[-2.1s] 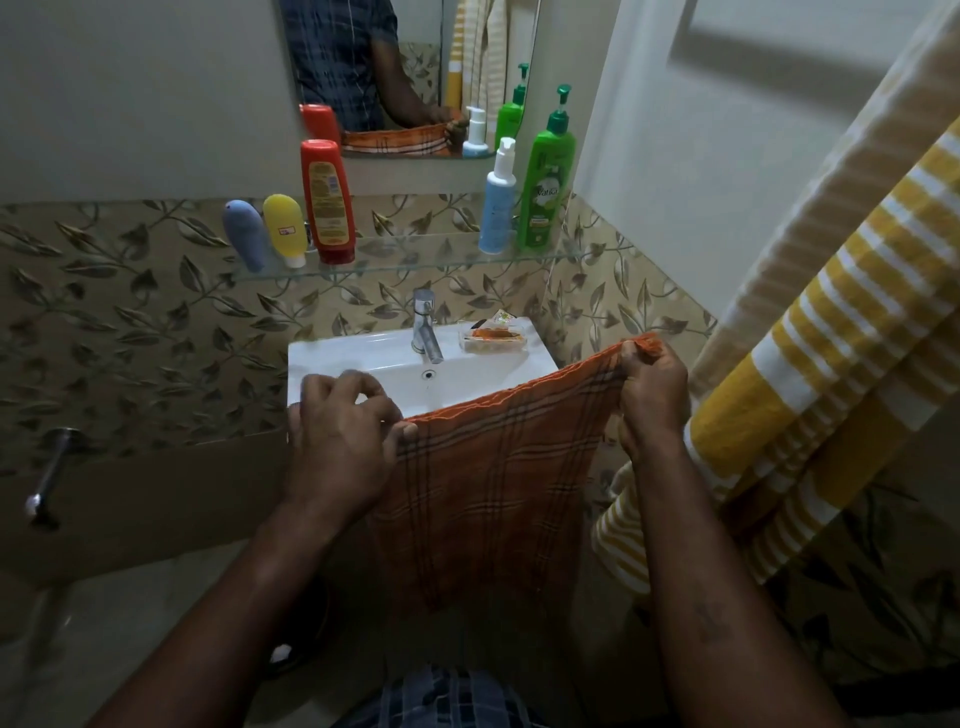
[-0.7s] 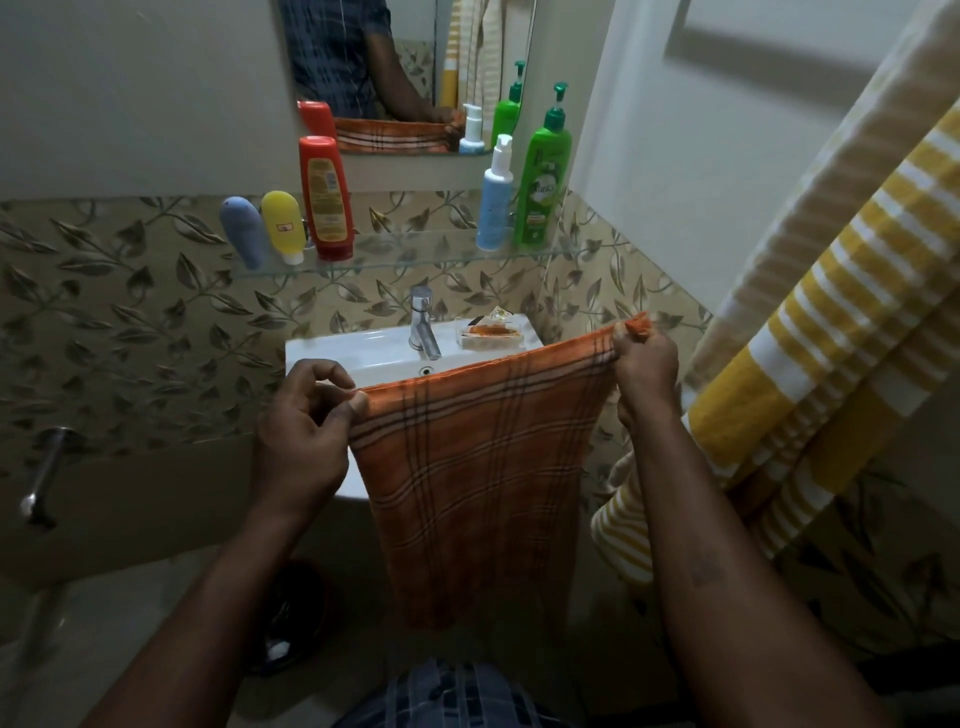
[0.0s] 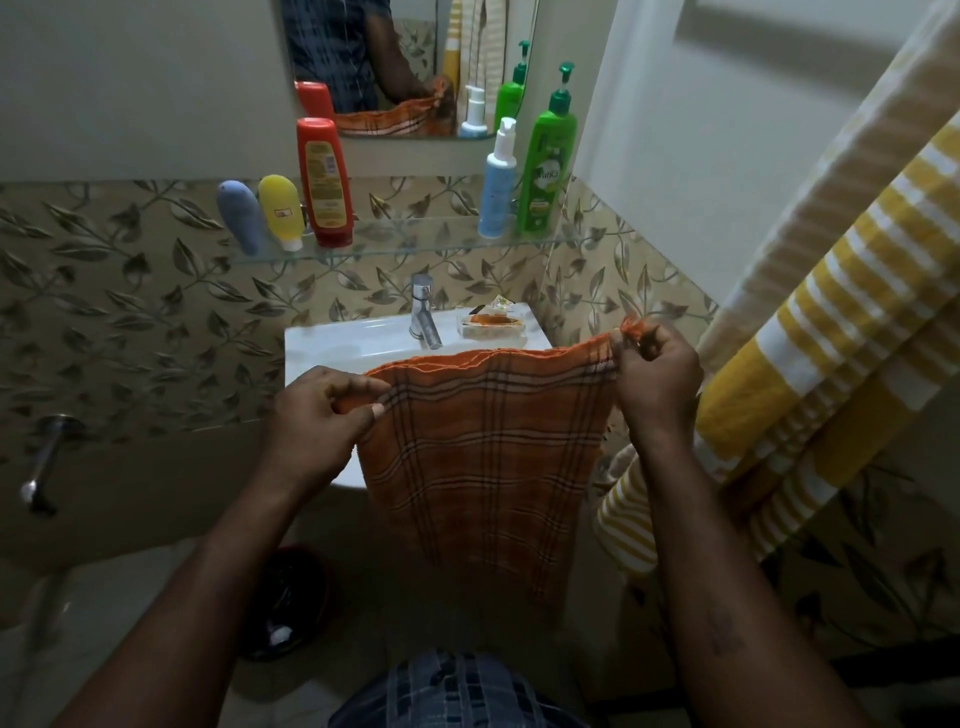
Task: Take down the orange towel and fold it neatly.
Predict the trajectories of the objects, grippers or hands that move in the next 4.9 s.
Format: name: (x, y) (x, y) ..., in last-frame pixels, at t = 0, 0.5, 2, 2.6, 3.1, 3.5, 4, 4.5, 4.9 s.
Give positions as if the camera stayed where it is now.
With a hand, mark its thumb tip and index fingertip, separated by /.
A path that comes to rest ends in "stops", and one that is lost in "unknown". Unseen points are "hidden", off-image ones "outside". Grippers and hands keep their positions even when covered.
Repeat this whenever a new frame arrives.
orange plaid towel: (489, 455) (475, 470) (491, 470) (495, 521) (490, 527) (490, 526) (486, 517) (459, 516) (460, 476)
left hand: (376, 404)/(386, 385) (343, 397)/(335, 372) (356, 398)/(394, 378) (489, 411)/(484, 390) (494, 403)/(468, 409) (490, 405)/(464, 406) (511, 394)/(463, 384) (469, 391)/(456, 375) (411, 379)/(409, 366)
right hand: (618, 333)/(622, 334) (627, 353)/(635, 350) (642, 355)/(654, 358) (524, 396)/(536, 398) (514, 403)/(524, 399) (506, 413)/(517, 401) (521, 429)/(524, 404) (502, 414)/(501, 370) (512, 415)/(514, 405)

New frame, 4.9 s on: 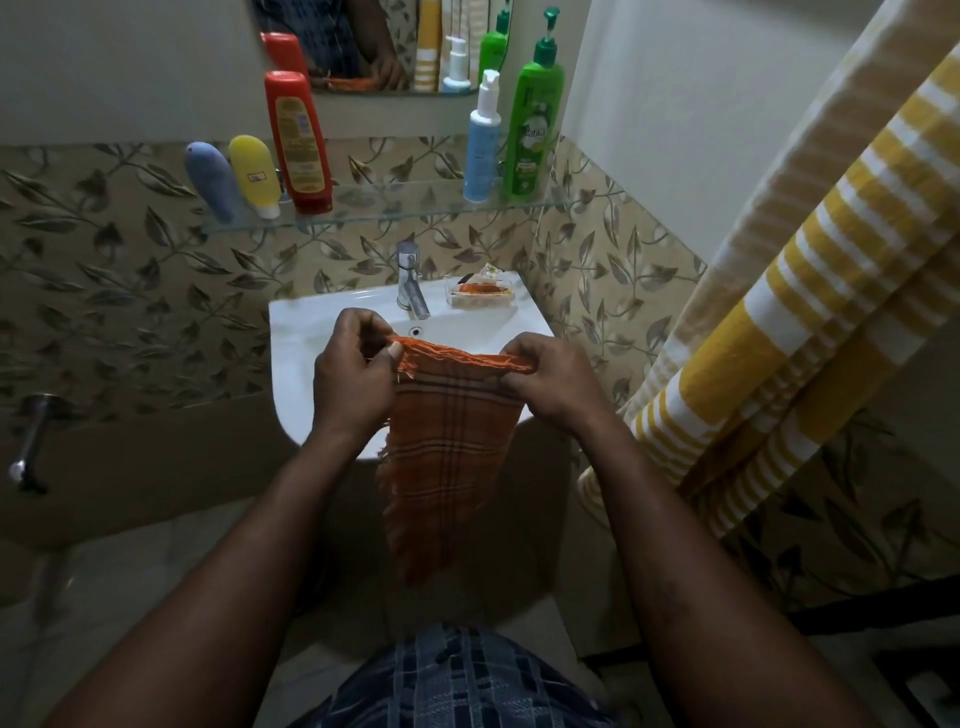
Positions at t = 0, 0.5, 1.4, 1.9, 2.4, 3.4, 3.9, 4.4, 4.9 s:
orange plaid towel: (447, 443) (463, 409) (483, 380) (483, 415) (498, 442) (515, 437) (513, 434) (505, 442) (533, 436)
left hand: (394, 346)/(391, 333) (446, 347)/(428, 310) (464, 358)/(456, 343) (477, 377)/(480, 353) (483, 341)/(483, 342) (496, 401)/(501, 380) (494, 415)/(505, 369) (480, 398)/(491, 360) (501, 443)/(487, 317)
right hand: (498, 382)/(500, 371) (505, 331)/(517, 320) (519, 335)/(525, 321) (523, 335)/(525, 331) (533, 398)/(531, 375) (551, 429)/(550, 388) (595, 388)/(556, 375) (554, 443)/(538, 403) (582, 425)/(560, 396)

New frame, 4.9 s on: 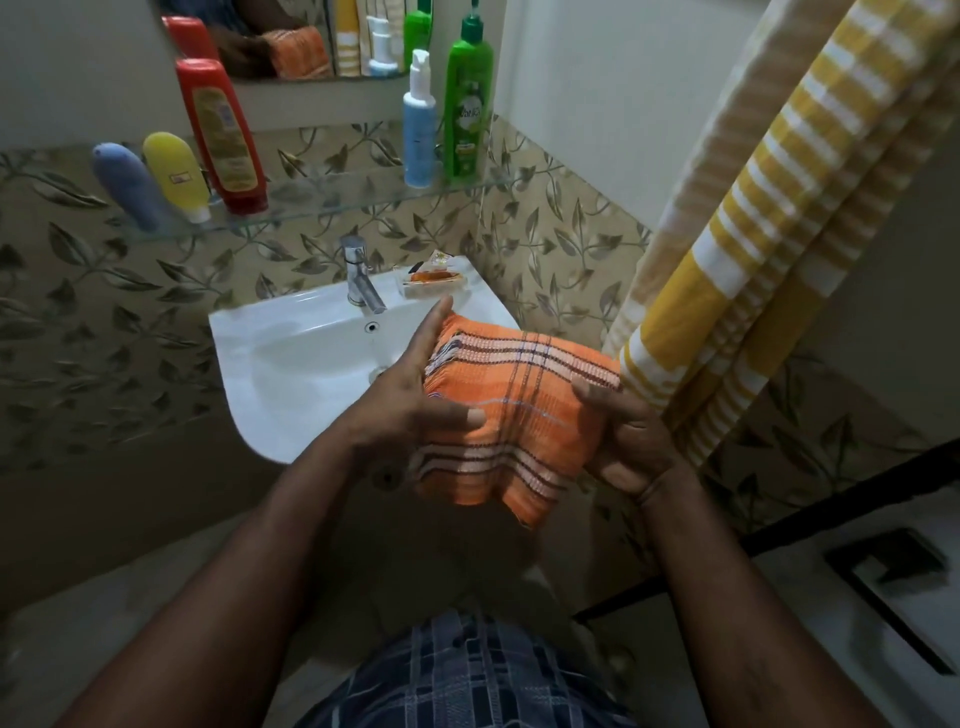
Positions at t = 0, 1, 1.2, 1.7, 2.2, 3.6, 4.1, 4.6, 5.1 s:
orange plaid towel: (514, 408) (507, 383) (513, 377) (514, 388) (505, 437) (527, 17) outside outside outside
left hand: (488, 418)/(453, 300) (434, 382)/(461, 357) (453, 431)/(468, 399) (430, 450)/(459, 430) (509, 307)/(507, 330) outside outside outside outside
right hand: (559, 391)/(534, 367) (544, 412)/(536, 357) (550, 412)/(541, 356) (561, 423)/(550, 371) (546, 479)/(540, 403) outside outside outside outside

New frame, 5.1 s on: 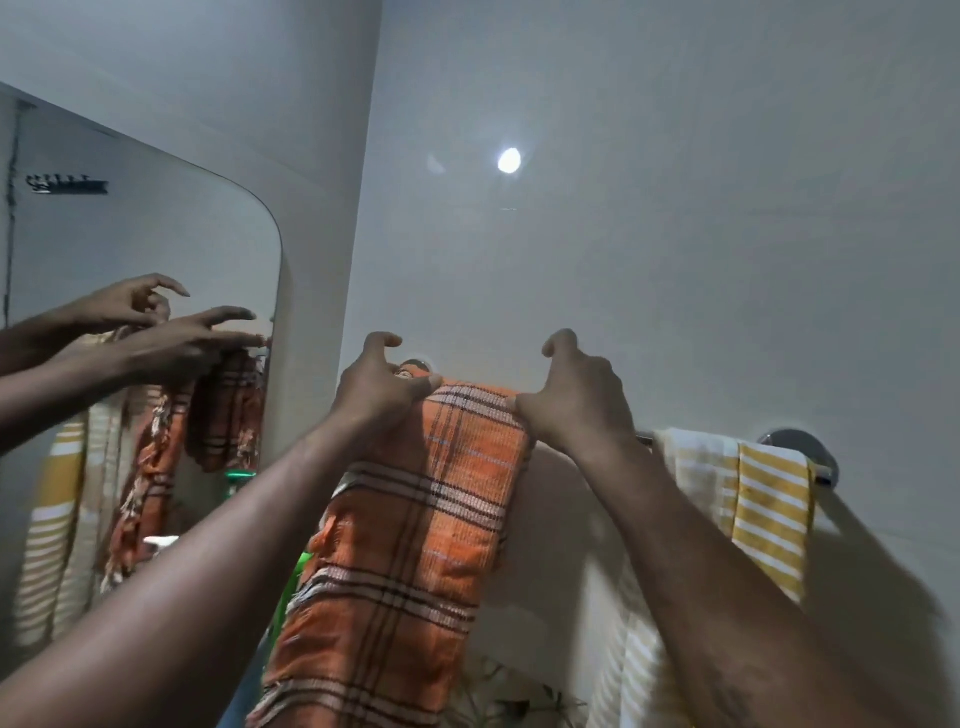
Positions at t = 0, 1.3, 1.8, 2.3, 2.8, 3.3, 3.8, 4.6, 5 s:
orange plaid towel: (413, 548) (424, 520) (411, 538) (413, 513) (427, 507) (431, 503) (426, 519) (430, 525) (435, 518)
left hand: (443, 375)/(400, 340) (409, 380)/(383, 372) (395, 415)/(398, 422) (410, 367)/(376, 378) (405, 405)/(398, 400) (409, 372)/(380, 357) (402, 380)/(383, 351) (445, 360)/(426, 404) (439, 427)/(400, 415)
right hand: (513, 397)/(550, 355) (482, 416)/(510, 394) (473, 415)/(505, 381) (486, 379)/(520, 365) (489, 413)/(522, 386) (503, 388)/(517, 382) (459, 416)/(473, 384) (457, 434)/(506, 407) (457, 463)/(523, 434)

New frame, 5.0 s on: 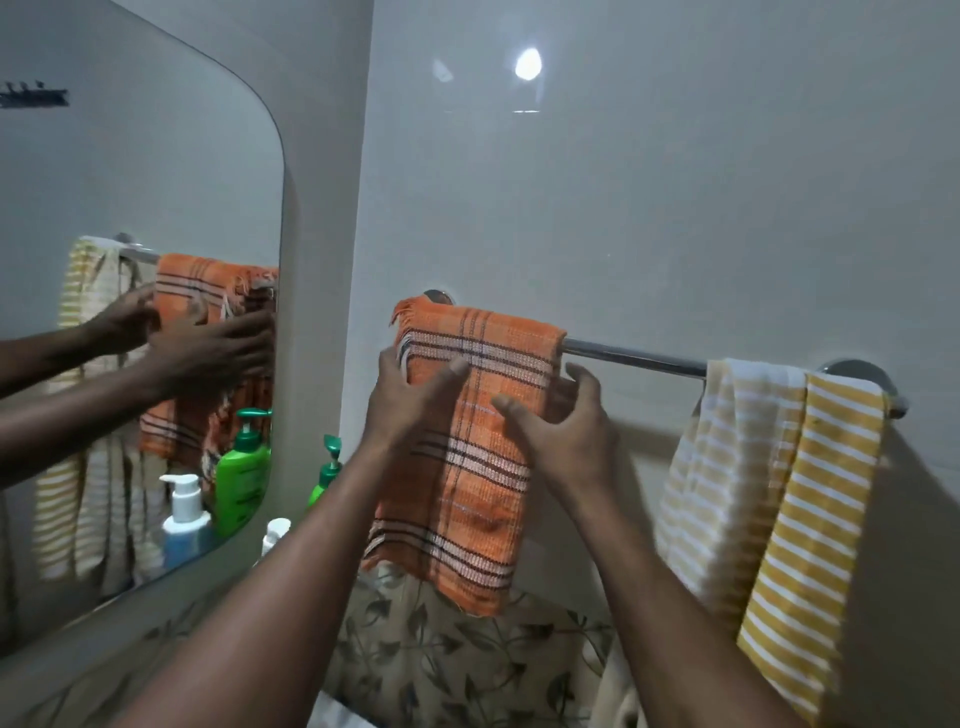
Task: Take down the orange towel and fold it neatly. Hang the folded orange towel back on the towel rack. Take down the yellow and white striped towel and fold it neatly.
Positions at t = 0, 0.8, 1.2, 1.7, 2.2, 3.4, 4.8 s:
yellow and white striped towel: (773, 533) (773, 533) (773, 533) (773, 533) (773, 533) (793, 561) outside
left hand: (468, 360)/(422, 349) (438, 516)/(437, 498) (424, 522)/(420, 517) (391, 586)/(371, 564) (632, 543)/(640, 508) (767, 611)/(767, 631) outside
right hand: (493, 397)/(557, 368) (459, 556)/(485, 542) (454, 569)/(481, 551) (481, 580)/(523, 558) (657, 544)/(669, 521) outside/(847, 679) outside

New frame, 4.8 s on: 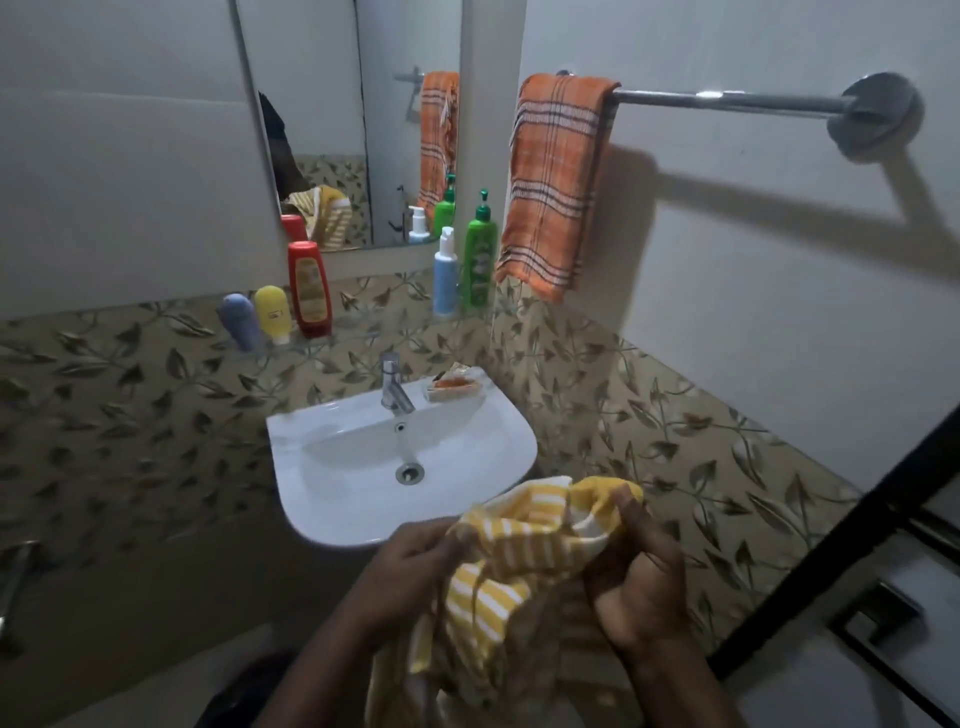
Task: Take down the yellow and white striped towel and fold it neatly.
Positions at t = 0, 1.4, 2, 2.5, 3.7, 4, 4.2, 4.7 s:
yellow and white striped towel: (518, 585) (475, 558) (536, 574) (534, 578) (503, 565) (545, 628) (535, 620) (501, 590)
left hand: (476, 522)/(493, 540) (524, 421)/(533, 426) (515, 542)/(499, 544) (536, 475)/(521, 454) (409, 421)/(413, 407) (600, 543)/(577, 486) (546, 487)/(537, 509) (513, 471)/(490, 457)
right hand: (611, 486)/(582, 484) (512, 499)/(519, 424) (539, 445)/(560, 435) (545, 464)/(559, 465) (571, 512)/(573, 523) (563, 487)/(553, 496) (559, 517)/(563, 517) (599, 498)/(582, 497)

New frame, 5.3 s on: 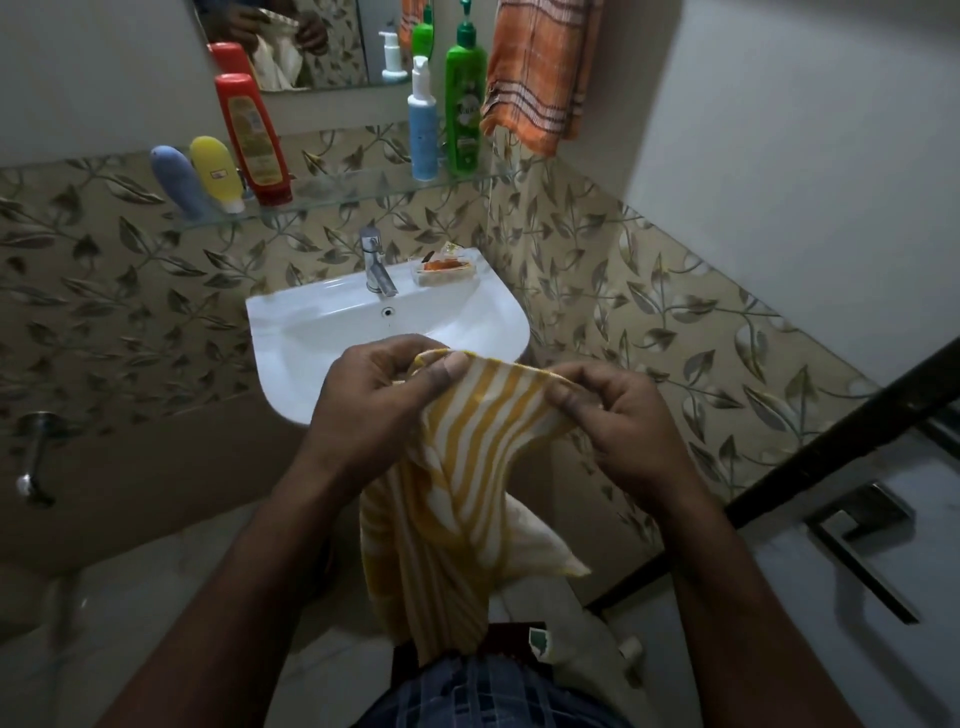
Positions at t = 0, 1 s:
yellow and white striped towel: (458, 488) (508, 410)
left hand: (459, 355)/(464, 365) (443, 341)/(440, 353)
right hand: (554, 385)/(540, 385) (704, 173)/(670, 192)

